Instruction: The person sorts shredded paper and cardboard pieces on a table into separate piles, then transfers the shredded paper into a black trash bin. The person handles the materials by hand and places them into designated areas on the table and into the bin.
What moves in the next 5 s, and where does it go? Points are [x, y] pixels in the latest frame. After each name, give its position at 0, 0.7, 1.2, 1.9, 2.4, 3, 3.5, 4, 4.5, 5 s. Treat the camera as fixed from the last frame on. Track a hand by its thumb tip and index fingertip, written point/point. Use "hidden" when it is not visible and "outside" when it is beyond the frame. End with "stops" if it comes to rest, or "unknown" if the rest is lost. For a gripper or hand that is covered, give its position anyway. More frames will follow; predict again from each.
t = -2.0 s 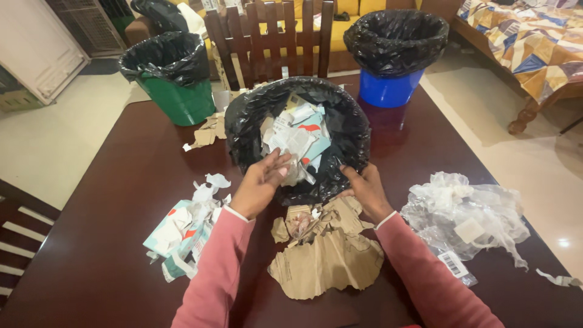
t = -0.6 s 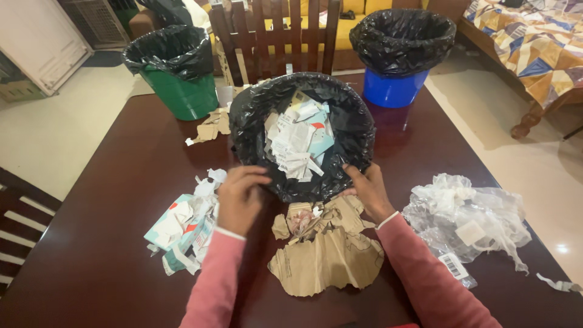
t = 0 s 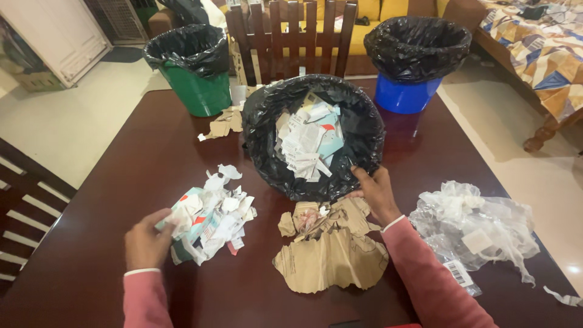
teal carton with red mark: [185, 211] [193, 211] [196, 210] [201, 204] stops
white rectangular paper piece: hidden [176, 218] [176, 208] [256, 189] [312, 176] [329, 166] [323, 167] stops
torn off-white paper scrap: hidden [196, 185] [196, 185] [196, 185] [196, 185] [196, 185] [196, 185] [192, 188] [192, 188] [214, 176]
left hand: [175, 221]/[166, 209] [187, 225]/[174, 204] [176, 210]/[175, 200] [179, 205]/[182, 195] [306, 169]/[303, 166] [319, 161]/[319, 158] [222, 192]/[216, 188] [188, 201]/[190, 192] [196, 194]/[184, 182] [224, 181]/[209, 172]

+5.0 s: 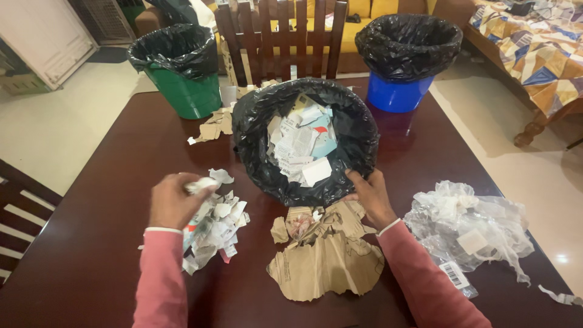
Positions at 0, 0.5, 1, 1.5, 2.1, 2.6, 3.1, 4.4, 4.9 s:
torn off-white paper scrap: [202, 185] [294, 134] [290, 127] [288, 127] [288, 127] [288, 127] hidden hidden hidden
curved white paper scrap: [220, 177] [220, 177] [220, 177] [220, 177] [208, 181] [260, 179] [284, 189] [294, 126] [294, 124]
left hand: [214, 189]/[198, 180] [295, 150]/[289, 146] [285, 158]/[293, 143] [209, 170]/[203, 155] [202, 183]/[201, 174] [249, 174]/[256, 169] [289, 160]/[294, 144] [290, 131]/[290, 113] [234, 181]/[238, 171]

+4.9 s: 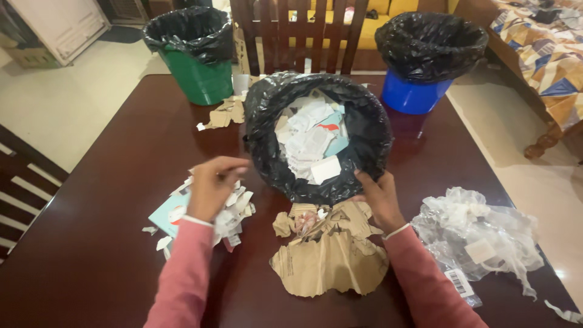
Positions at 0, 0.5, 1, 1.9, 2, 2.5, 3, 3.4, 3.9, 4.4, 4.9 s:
teal carton with red mark: [172, 214] [187, 211] [189, 201] [183, 196] [181, 195] [195, 188] [318, 132] [324, 109] [330, 106] [322, 111] [322, 111]
left hand: [242, 171]/[246, 160] [196, 228]/[190, 193] [191, 229]/[166, 179] [154, 194]/[163, 181] [148, 193]/[165, 180] [177, 202]/[177, 179] [313, 165]/[310, 139] [314, 131]/[316, 112] [320, 128]/[322, 105] [250, 199]/[249, 191] [202, 199]/[208, 177]

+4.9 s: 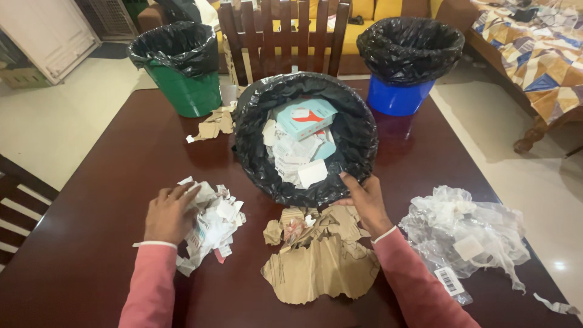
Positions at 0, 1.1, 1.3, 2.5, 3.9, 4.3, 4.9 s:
crumpled white paper scrap: [202, 192] [190, 183] [206, 179] hidden hidden hidden hidden
small printed paper scrap: [177, 190] [177, 190] [177, 190] [177, 190] [178, 171] [271, 149] [320, 141]
left hand: [192, 210]/[198, 188] [184, 178]/[180, 173] [202, 175]/[198, 170] [261, 180]/[261, 173] [174, 168]/[177, 164] [262, 150]/[263, 142] [311, 142]/[316, 136]

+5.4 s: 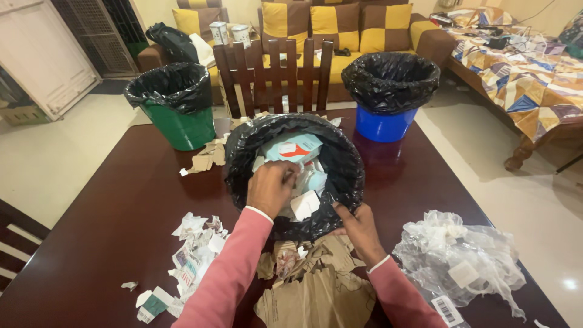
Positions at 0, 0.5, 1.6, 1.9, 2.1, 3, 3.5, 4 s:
small printed paper scrap: [299, 169] [313, 180] hidden hidden hidden hidden hidden hidden
small white paper strip: hidden hidden hidden [186, 220] [183, 214] [282, 273] stops
left hand: [293, 176]/[296, 170] [305, 165]/[307, 158] [190, 215]/[174, 209] [187, 226]/[177, 219] [176, 218]/[175, 209] [264, 191]/[267, 179] [276, 269]/[274, 248] [276, 268]/[280, 258]

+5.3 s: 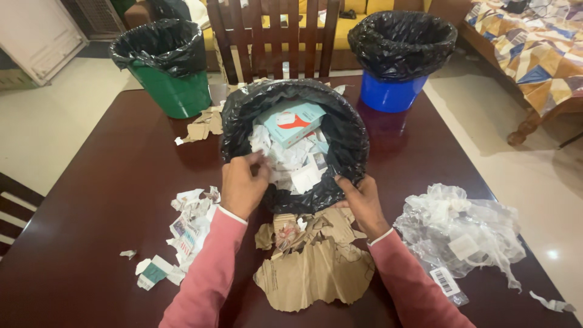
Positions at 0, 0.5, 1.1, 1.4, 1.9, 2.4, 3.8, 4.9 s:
black-lined trash bin: [295, 146] [294, 145] [304, 134] [302, 136] [303, 136] [303, 137] stops
left hand: [267, 165]/[264, 157] [204, 183]/[214, 172] [213, 216]/[212, 215] [223, 199]/[217, 197] [204, 195]/[199, 193] [261, 158]/[260, 159] [226, 199]/[228, 196] [276, 174]/[283, 169]

